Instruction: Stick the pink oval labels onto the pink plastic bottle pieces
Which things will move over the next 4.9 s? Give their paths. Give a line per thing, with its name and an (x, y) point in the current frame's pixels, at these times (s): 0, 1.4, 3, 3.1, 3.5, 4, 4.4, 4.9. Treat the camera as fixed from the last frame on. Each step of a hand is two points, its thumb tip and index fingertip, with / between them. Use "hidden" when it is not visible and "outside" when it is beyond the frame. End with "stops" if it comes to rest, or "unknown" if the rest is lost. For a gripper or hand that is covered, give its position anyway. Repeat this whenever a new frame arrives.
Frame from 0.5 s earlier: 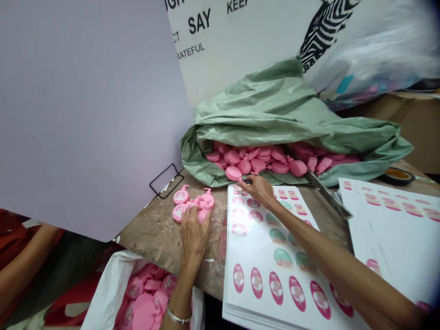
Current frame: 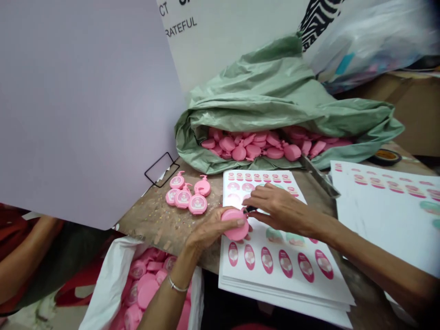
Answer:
small black pick tool: (250, 209) hidden (263, 213) (263, 213) (263, 213) (257, 185) (300, 145) (259, 221)
pink plastic bottle piece: (234, 224) (225, 220) (233, 219) (233, 219) (234, 219) (235, 220) (210, 196) (217, 197)
pink plastic bottle piece: hidden hidden hidden hidden hidden (296, 148) (293, 148) (246, 207)
pink oval label: hidden (237, 196) (233, 217) (233, 217) (234, 218) (235, 220) hidden hidden
left hand: (242, 217)/(245, 216) (227, 210)/(227, 205) (215, 202)/(235, 204) (215, 202)/(236, 204) (225, 204)/(239, 205) (231, 206)/(231, 206) (214, 190)/(211, 187) (246, 203)/(237, 195)
right hand: (251, 212)/(245, 207) (241, 190)/(253, 198) (244, 215)/(242, 211) (245, 215)/(243, 211) (244, 214)/(242, 210) (246, 193)/(255, 174) (289, 148)/(295, 152) (249, 220)/(248, 209)

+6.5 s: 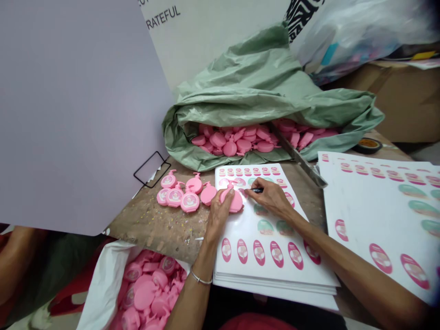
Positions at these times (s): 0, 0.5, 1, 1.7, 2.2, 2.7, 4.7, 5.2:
small black pick tool: (256, 190) (260, 191) (258, 197) (258, 197) (258, 196) (257, 189) (249, 193) (240, 196)
pink plastic bottle piece: (232, 201) (231, 202) (229, 203) (229, 202) (230, 202) (228, 201) (188, 193) (188, 193)
pink oval label: (241, 192) (233, 195) (230, 199) (230, 199) (229, 199) (228, 199) (188, 192) (188, 192)
right hand: (246, 189)/(253, 191) (244, 192)/(241, 190) (240, 197)/(239, 195) (240, 196)/(239, 194) (240, 196)/(239, 195) (242, 192)/(245, 182) (251, 193)/(251, 195) (239, 196)/(241, 199)

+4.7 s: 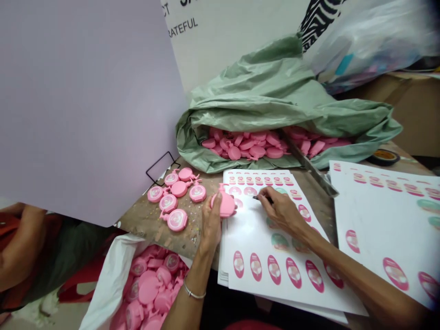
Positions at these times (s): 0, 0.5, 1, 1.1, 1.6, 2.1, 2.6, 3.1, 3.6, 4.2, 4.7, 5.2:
small black pick tool: (257, 197) (248, 200) (248, 200) (249, 199) (248, 190) (266, 202) (270, 208) (274, 214) (272, 212) stops
pink plastic bottle piece: (224, 204) (227, 207) (228, 208) (228, 207) (228, 209) (237, 209) (243, 218) stops
pink oval label: hidden hidden hidden hidden (234, 194) (237, 206) (244, 214) (243, 217) stops
left hand: (221, 195)/(224, 195) (229, 198)/(228, 197) (230, 198)/(230, 197) (230, 198)/(230, 197) (229, 200)/(229, 197) (225, 195)/(235, 195) (231, 198)/(247, 199) (226, 199)/(246, 202) stops
right hand: (260, 197)/(259, 199) (247, 199)/(249, 203) (246, 200)/(248, 202) (244, 200)/(248, 201) (237, 191)/(246, 195) (247, 200)/(244, 198) (253, 209)/(247, 204) (253, 213)/(247, 207) stops

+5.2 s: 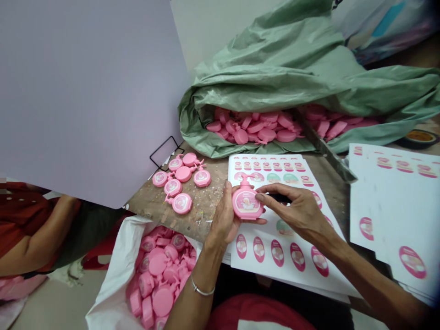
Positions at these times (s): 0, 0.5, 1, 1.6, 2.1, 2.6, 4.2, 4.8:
small black pick tool: (279, 196) (279, 196) (280, 196) (281, 162) (269, 135) (269, 157) hidden (284, 181)
pink plastic bottle piece: (247, 203) (248, 203) (247, 202) (239, 199) (198, 172) (200, 159) stops
pink oval label: hidden hidden hidden hidden hidden hidden (255, 167) (252, 184)
left hand: (228, 182)/(251, 184) (229, 183)/(252, 184) (257, 197)/(253, 187) (254, 208)/(247, 194) (201, 167)/(198, 165) (261, 183)/(256, 166) unknown
right hand: (257, 197)/(256, 195) (257, 197)/(256, 195) (258, 195)/(258, 191) (262, 167)/(269, 156) (264, 141)/(268, 137) (261, 155)/(267, 168) (261, 160)/(272, 169) (263, 180)/(259, 179)

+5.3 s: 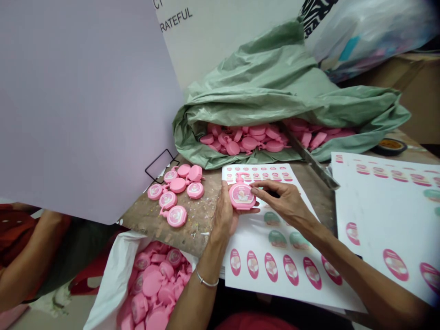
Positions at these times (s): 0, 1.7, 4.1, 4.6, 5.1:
small black pick tool: (271, 191) (259, 168) hidden (259, 193) (260, 193)
pink plastic bottle piece: (242, 196) (230, 199) (201, 198) stops
pink oval label: (242, 194) (231, 198) (202, 197) stops
pink oval label: hidden hidden (235, 184) (234, 200) (233, 201)
left hand: (224, 181)/(245, 183) (226, 185)/(231, 187) unknown
right hand: (252, 190)/(250, 189) (242, 176)/(251, 161) (244, 180)/(241, 178) (241, 197)/(239, 197) (240, 196)/(242, 196)

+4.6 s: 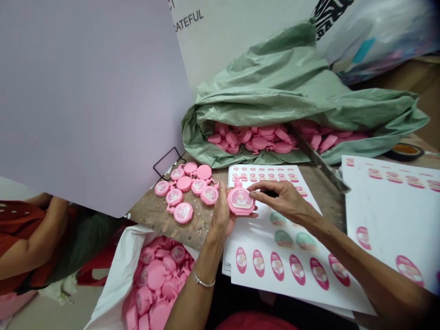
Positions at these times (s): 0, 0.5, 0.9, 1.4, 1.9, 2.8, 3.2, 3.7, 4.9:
small black pick tool: (268, 192) (269, 192) (268, 192) (267, 192) (267, 191) (251, 184) hidden hidden (309, 206)
pink plastic bottle piece: (184, 183) (184, 183) (184, 183) (184, 183) (184, 183) (184, 183) (184, 183) (175, 199) hidden
pink plastic bottle piece: (199, 187) (199, 187) (199, 187) (199, 187) (199, 187) (199, 187) (199, 187) (187, 191) hidden
pink plastic bottle piece: (203, 171) (203, 171) (203, 171) (203, 171) (203, 171) (203, 171) (203, 171) (188, 175) hidden
pink plastic bottle piece: (210, 194) (210, 194) (210, 194) (210, 194) (210, 194) (210, 194) (203, 203) (184, 207) hidden
pink plastic bottle piece: (241, 202) (242, 201) (241, 201) (241, 200) (241, 200) (202, 191) (189, 202) (177, 219) hidden
pink plastic bottle piece: (183, 213) (183, 213) (183, 213) (183, 213) (183, 213) (183, 213) (183, 213) (171, 243) hidden
pink plastic bottle piece: (177, 173) (177, 173) (177, 173) (177, 173) (177, 173) (177, 173) (177, 173) (171, 185) hidden
pink plastic bottle piece: (162, 188) (162, 188) (162, 188) (162, 188) (162, 188) (162, 188) (161, 190) (156, 199) hidden
pink plastic bottle piece: (174, 197) (174, 197) (174, 197) (174, 197) (174, 197) (174, 197) (174, 197) (159, 212) hidden
pink plastic bottle piece: (190, 168) (190, 168) (190, 168) (190, 168) (190, 168) (190, 168) (190, 168) (182, 179) hidden
pink oval label: (199, 186) (199, 186) (199, 186) (199, 186) (199, 186) (199, 186) (199, 186) (187, 190) hidden
pink oval label: (210, 193) (210, 193) (210, 193) (210, 193) (210, 193) (210, 193) (203, 203) (185, 207) hidden
pink oval label: (241, 198) (241, 199) (241, 199) (241, 198) (241, 199) (202, 201) (189, 202) (177, 219) hidden
left hand: (223, 180)/(245, 186) (224, 179)/(247, 186) (223, 179)/(246, 186) (223, 180)/(246, 186) (223, 179)/(243, 184) (205, 187)/(202, 186) (163, 168)/(170, 172) (168, 164)/(180, 172) (215, 206)/(219, 205)
right hand: (250, 194)/(248, 195) (249, 194)/(250, 195) (249, 193)/(250, 195) (249, 194)/(249, 194) (249, 193)/(250, 192) (244, 186)/(244, 190) (209, 180)/(207, 173) (190, 180)/(189, 174) (302, 208)/(298, 204)

